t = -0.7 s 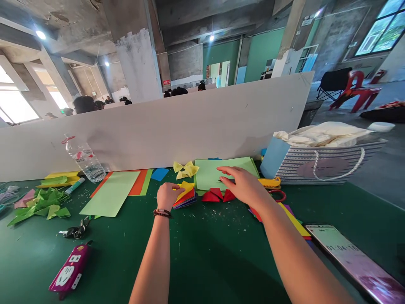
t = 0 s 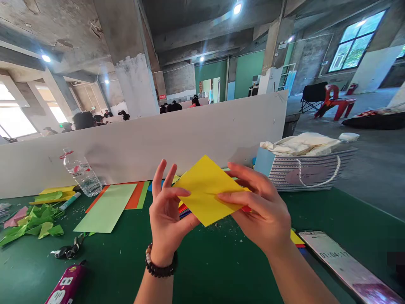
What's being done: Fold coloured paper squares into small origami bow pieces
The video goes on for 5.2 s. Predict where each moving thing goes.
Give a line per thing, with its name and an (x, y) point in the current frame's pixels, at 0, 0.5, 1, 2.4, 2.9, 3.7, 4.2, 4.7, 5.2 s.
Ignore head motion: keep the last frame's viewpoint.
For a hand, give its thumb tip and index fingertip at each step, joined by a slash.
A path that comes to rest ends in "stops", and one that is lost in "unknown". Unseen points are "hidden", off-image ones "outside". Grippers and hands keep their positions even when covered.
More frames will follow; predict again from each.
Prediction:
yellow paper square: (208, 191) (198, 193) (215, 233) (219, 267) (221, 270) (220, 268) (215, 269) (217, 268) (214, 265)
left hand: (203, 209)/(192, 199) (185, 195)/(176, 169) (213, 243)/(214, 216) (211, 270)/(217, 267) (212, 272)/(216, 269) (213, 267)/(217, 268) (206, 259)/(213, 251) (208, 265)/(211, 252) (205, 265)/(210, 260)
right hand: (225, 197)/(220, 199) (221, 199)/(206, 201) (234, 242)/(227, 235) (220, 253)/(219, 255) (220, 252)/(218, 256) (220, 250)/(217, 255) (218, 252)/(216, 255) (220, 272)/(220, 276) (218, 275)/(217, 279)

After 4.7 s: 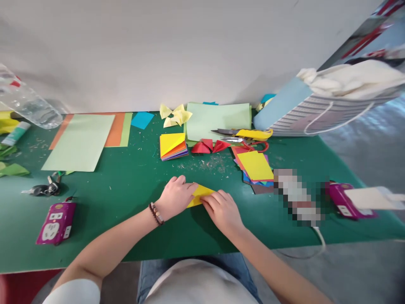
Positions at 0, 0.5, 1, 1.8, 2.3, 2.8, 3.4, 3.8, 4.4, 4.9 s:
left hand: (193, 195)/(198, 186) (191, 195)/(195, 191) (192, 196)/(195, 193) (190, 195)/(195, 196) (191, 196)/(196, 194) (189, 206)/(197, 192) (193, 217)/(198, 193) (194, 209)/(197, 192) (193, 209)/(199, 192) (196, 204)/(201, 198)
right hand: (204, 199)/(202, 200) (202, 201)/(199, 202) (194, 205)/(193, 208) (189, 205)/(186, 207) (197, 204)/(194, 205) (193, 207)/(192, 211) (189, 209)/(187, 211) (200, 200)/(201, 204) (210, 196)/(208, 199) (210, 208)/(204, 205)

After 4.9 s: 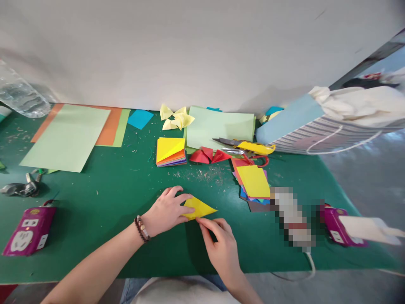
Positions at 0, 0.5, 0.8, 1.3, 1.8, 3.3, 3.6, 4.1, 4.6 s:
left hand: (190, 219)/(195, 212) (190, 219)/(193, 212) (189, 217)/(193, 212) (189, 217)/(194, 211) (188, 217)/(194, 211) (185, 212)/(194, 213) stops
right hand: (204, 225)/(198, 220) (205, 224)/(199, 218) (209, 221)/(205, 216) (219, 218)/(216, 214) (222, 212)/(222, 207) (182, 224)/(179, 227) (180, 226)/(177, 229) (202, 217)/(201, 223) (175, 226)/(174, 231)

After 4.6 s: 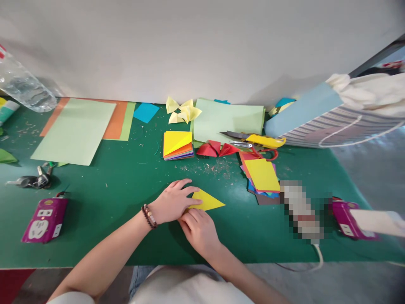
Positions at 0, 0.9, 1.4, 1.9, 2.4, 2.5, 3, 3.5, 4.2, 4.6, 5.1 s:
yellow paper square: (205, 201) (204, 200) (207, 206) (208, 216) (202, 209) (202, 209) (207, 213) (206, 209) (209, 205) stops
left hand: (192, 206)/(201, 205) (192, 206)/(203, 204) (200, 204)/(206, 189) (205, 209)/(202, 197) (201, 208)/(207, 193) (199, 209)/(208, 193) (196, 209)/(207, 202) (195, 210)/(202, 188) (198, 209)/(205, 206) (209, 225)/(212, 217) (206, 228)/(210, 215)
right hand: (183, 217)/(182, 223) (228, 203)/(227, 200) (222, 217)/(224, 222) (215, 222)/(209, 221) (206, 224)/(206, 206) (210, 223)/(209, 207) (230, 221)/(215, 213) (219, 218)/(211, 214) (215, 202)/(218, 199) (213, 201)/(218, 197) (212, 200)/(217, 197)

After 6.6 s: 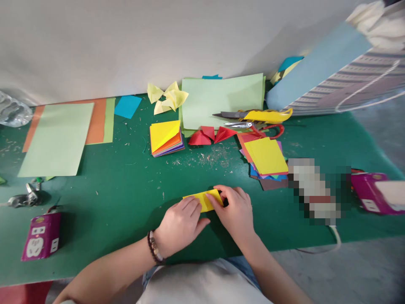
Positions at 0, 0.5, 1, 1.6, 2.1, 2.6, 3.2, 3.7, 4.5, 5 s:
left hand: (208, 220)/(203, 207) (198, 210)/(198, 210) stops
right hand: (209, 194)/(214, 188) (223, 198)/(225, 187) (217, 206)/(209, 200) (218, 206)/(210, 198) (219, 200)/(218, 194) (219, 199)/(215, 195) (219, 199)/(216, 195) (211, 208)/(210, 211) (214, 207)/(214, 215) (222, 206)/(221, 213)

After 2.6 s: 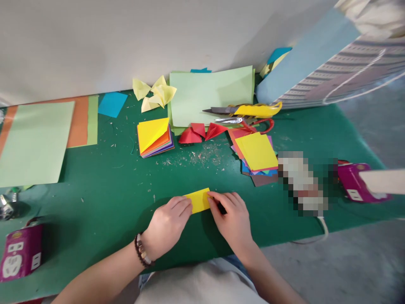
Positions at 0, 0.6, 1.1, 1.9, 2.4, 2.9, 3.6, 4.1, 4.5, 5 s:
right hand: (211, 199)/(207, 196) (211, 200)/(208, 195) (203, 210)/(202, 212) (207, 209)/(207, 216) (215, 206)/(214, 214) (216, 205)/(215, 206) (191, 213)/(192, 218) (195, 214)/(194, 219) (196, 214)/(196, 219) (190, 216)/(192, 223)

